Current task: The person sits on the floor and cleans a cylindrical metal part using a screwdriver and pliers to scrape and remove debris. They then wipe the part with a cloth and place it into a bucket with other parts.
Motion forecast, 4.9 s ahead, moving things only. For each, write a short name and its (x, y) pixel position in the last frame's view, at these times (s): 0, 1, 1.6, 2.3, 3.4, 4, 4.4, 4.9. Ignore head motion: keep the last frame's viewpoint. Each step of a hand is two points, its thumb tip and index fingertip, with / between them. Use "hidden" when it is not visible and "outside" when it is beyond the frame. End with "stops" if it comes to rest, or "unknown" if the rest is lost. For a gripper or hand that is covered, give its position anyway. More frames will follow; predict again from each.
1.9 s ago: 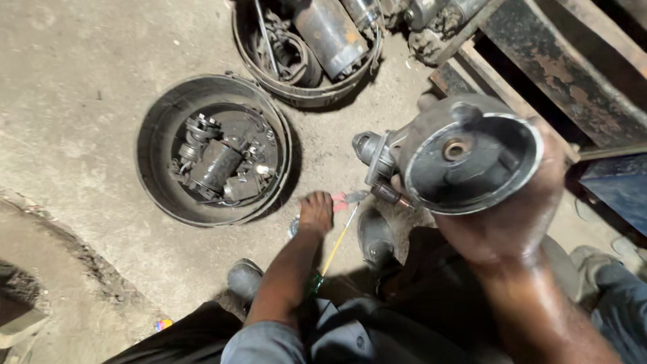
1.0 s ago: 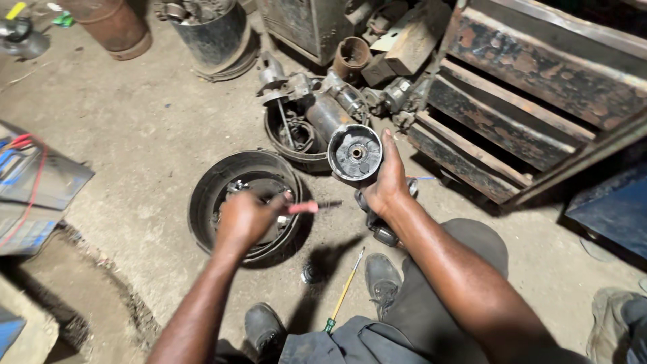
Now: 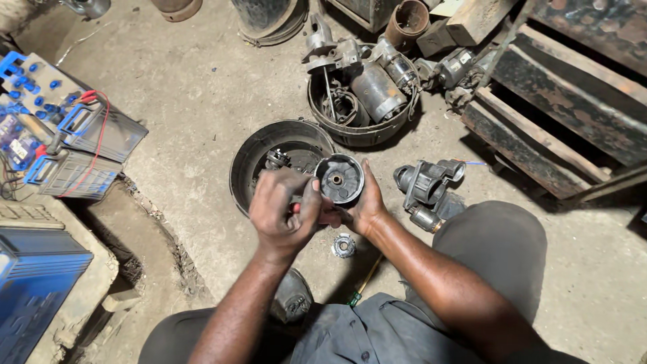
red-handled pliers: (326, 211) (283, 185) (304, 214) (308, 196) (297, 232) (303, 236) (297, 235) (307, 213)
left hand: (310, 181)/(300, 178) (248, 211)/(273, 174) (312, 187)/(324, 179) (291, 230)/(307, 206) (304, 197)/(318, 185) (312, 198)/(324, 185) (299, 201)/(313, 188) (308, 185)/(320, 174)
right hand: (369, 160)/(328, 166) (356, 166)/(325, 170) (352, 163)/(322, 171) (357, 164)/(326, 169) (352, 162)/(321, 170) stops

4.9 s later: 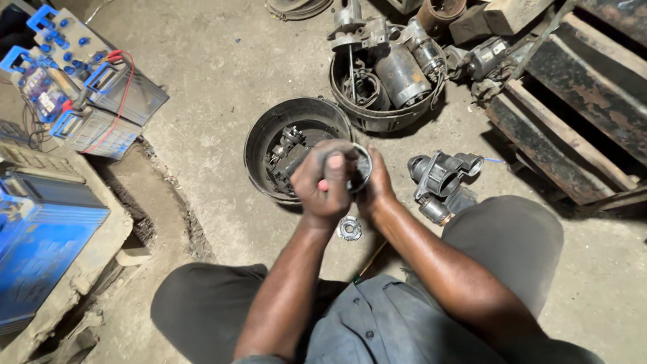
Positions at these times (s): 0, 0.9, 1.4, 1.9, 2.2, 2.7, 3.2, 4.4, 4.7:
round metal motor end cap: (355, 166) (346, 167) (348, 160) (349, 158) (335, 158) (290, 157) (280, 157) stops
red-handled pliers: (325, 185) (310, 200) (292, 171) (344, 257) (326, 260) stops
left hand: (328, 156)/(341, 147) (317, 179)/(330, 164) (259, 156)/(277, 138) (332, 205)/(332, 213) (305, 166)/(329, 171) (263, 134)/(293, 126) (243, 136)/(280, 125) (246, 141)/(267, 127) (244, 141)/(270, 131)
right hand: (368, 141)/(340, 150) (372, 141)/(341, 143) (376, 140)/(347, 141) (366, 147)/(360, 137) (329, 171)/(345, 136) (308, 163)/(299, 141) (301, 161)/(288, 151) (306, 160)/(290, 156) (302, 159)/(301, 143)

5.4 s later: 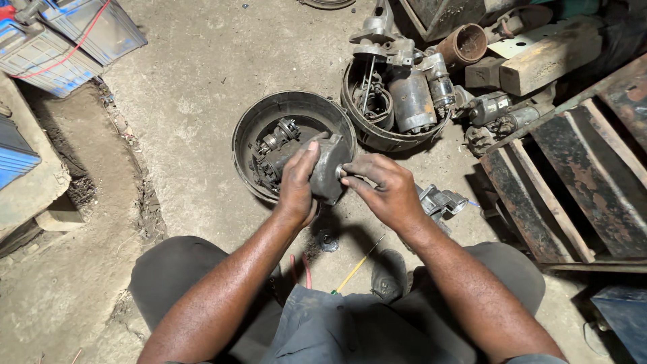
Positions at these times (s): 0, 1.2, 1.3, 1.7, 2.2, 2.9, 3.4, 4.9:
round metal motor end cap: (330, 168) (338, 178) (335, 177) (250, 137) (201, 138) (219, 128) (223, 129) (280, 130)
red-handled pliers: (301, 265) (301, 265) (301, 265) (301, 265) (311, 256) (303, 249) (324, 227) (316, 168)
left hand: (311, 144)/(328, 135) (318, 149)/(340, 153) (317, 148)/(341, 152) (195, 119)/(238, 96) (140, 137)/(186, 108) (168, 128)/(201, 104) (169, 131)/(206, 103) (230, 118)/(263, 106)
right hand: (345, 182)/(347, 167) (344, 184)/(340, 152) (343, 181)/(341, 151) (334, 224)/(332, 209) (319, 285)/(309, 277) (302, 261)/(296, 250) (323, 251)/(321, 228) (318, 187)/(314, 187)

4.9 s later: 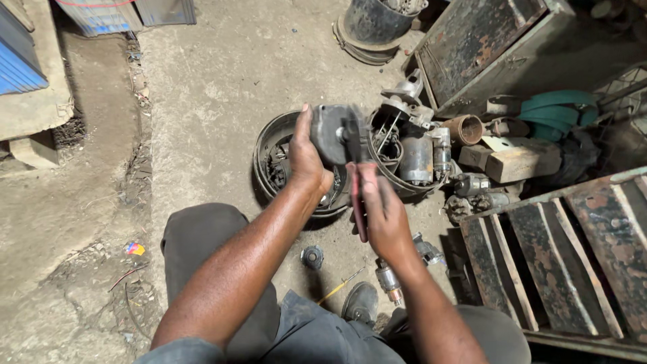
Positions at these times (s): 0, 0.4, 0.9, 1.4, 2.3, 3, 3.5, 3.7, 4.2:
round metal motor end cap: (335, 133) (335, 139) (339, 138) (340, 135) (347, 138) (344, 138) (321, 123) (323, 126) (336, 131)
red-handled pliers: (359, 172) (365, 174) (365, 174) (380, 169) (364, 176) (368, 176) (364, 224) (344, 255) (353, 261)
left hand: (300, 110)/(326, 111) (300, 112)/(326, 112) (306, 112)/(332, 112) (311, 115)/(326, 120) (317, 120)/(339, 126) (316, 119)/(335, 127) (283, 106)/(277, 109) (282, 105)/(275, 108) (294, 107)/(281, 109)
right hand: (369, 184)/(355, 187) (373, 187)/(360, 172) (370, 185)/(354, 190) (384, 182)/(369, 166) (371, 189)/(355, 192) (375, 184)/(360, 189) (364, 227)/(364, 246) (342, 253)/(342, 275) (347, 270)/(359, 273)

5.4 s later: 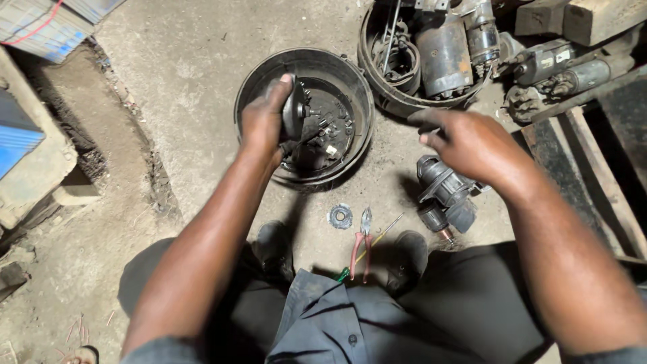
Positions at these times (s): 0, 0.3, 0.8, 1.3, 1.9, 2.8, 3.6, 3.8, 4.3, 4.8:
round metal motor end cap: (293, 109) (313, 116) (323, 101) (323, 101) (323, 101) (338, 87) (590, 129) outside outside outside
dark grey abrasive cloth: (461, 215) (461, 215) (461, 215) (461, 215) (461, 215) (461, 215) (461, 215) (461, 215) (467, 212) (488, 199)
left hand: (284, 84)/(290, 88) (305, 92)/(299, 100) (290, 74)/(292, 79) (287, 135)/(281, 126) (291, 147)/(267, 108) (313, 103)/(316, 102) (466, 106)/(467, 107) (443, 167)/(439, 159) (444, 220)/(440, 215) (465, 203)/(471, 198)
right hand: (419, 146)/(416, 121) (427, 178)/(428, 138) (423, 185)/(423, 141) (422, 195)/(419, 148) (432, 220)/(433, 178) (463, 189)/(467, 152) (516, 146)/(523, 112) (561, 154)/(580, 124) outside/(607, 137) (598, 147)/(618, 120)

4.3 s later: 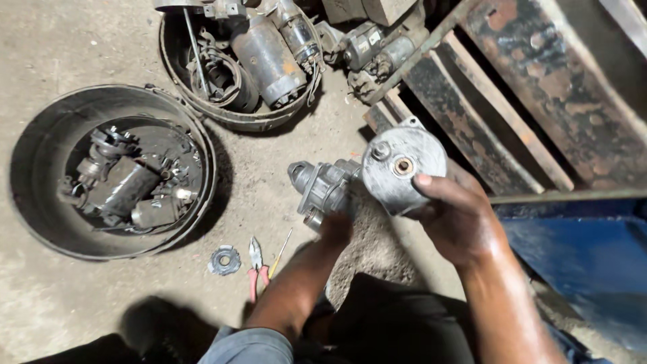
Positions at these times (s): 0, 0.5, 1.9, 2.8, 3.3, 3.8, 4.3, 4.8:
round metal motor end cap: (404, 169) (386, 173) outside hidden hidden outside outside outside
dark grey abrasive cloth: (362, 207) (361, 206) (104, 337) (62, 334) (89, 308) (167, 320) (127, 274) outside
left hand: (345, 224)/(341, 219) (342, 217)/(346, 211) (125, 340)/(106, 277) (94, 298)/(72, 283) (80, 295)/(84, 265) (163, 316)/(136, 285) (130, 287)/(108, 264) (171, 337)/(114, 325)
right hand: (424, 177)/(400, 153) (377, 191)/(390, 149) (208, 260)/(232, 217) (186, 280)/(208, 233) (188, 339)/(159, 252) (246, 201)/(218, 155) (241, 203)/(207, 158) (260, 188)/(231, 128)

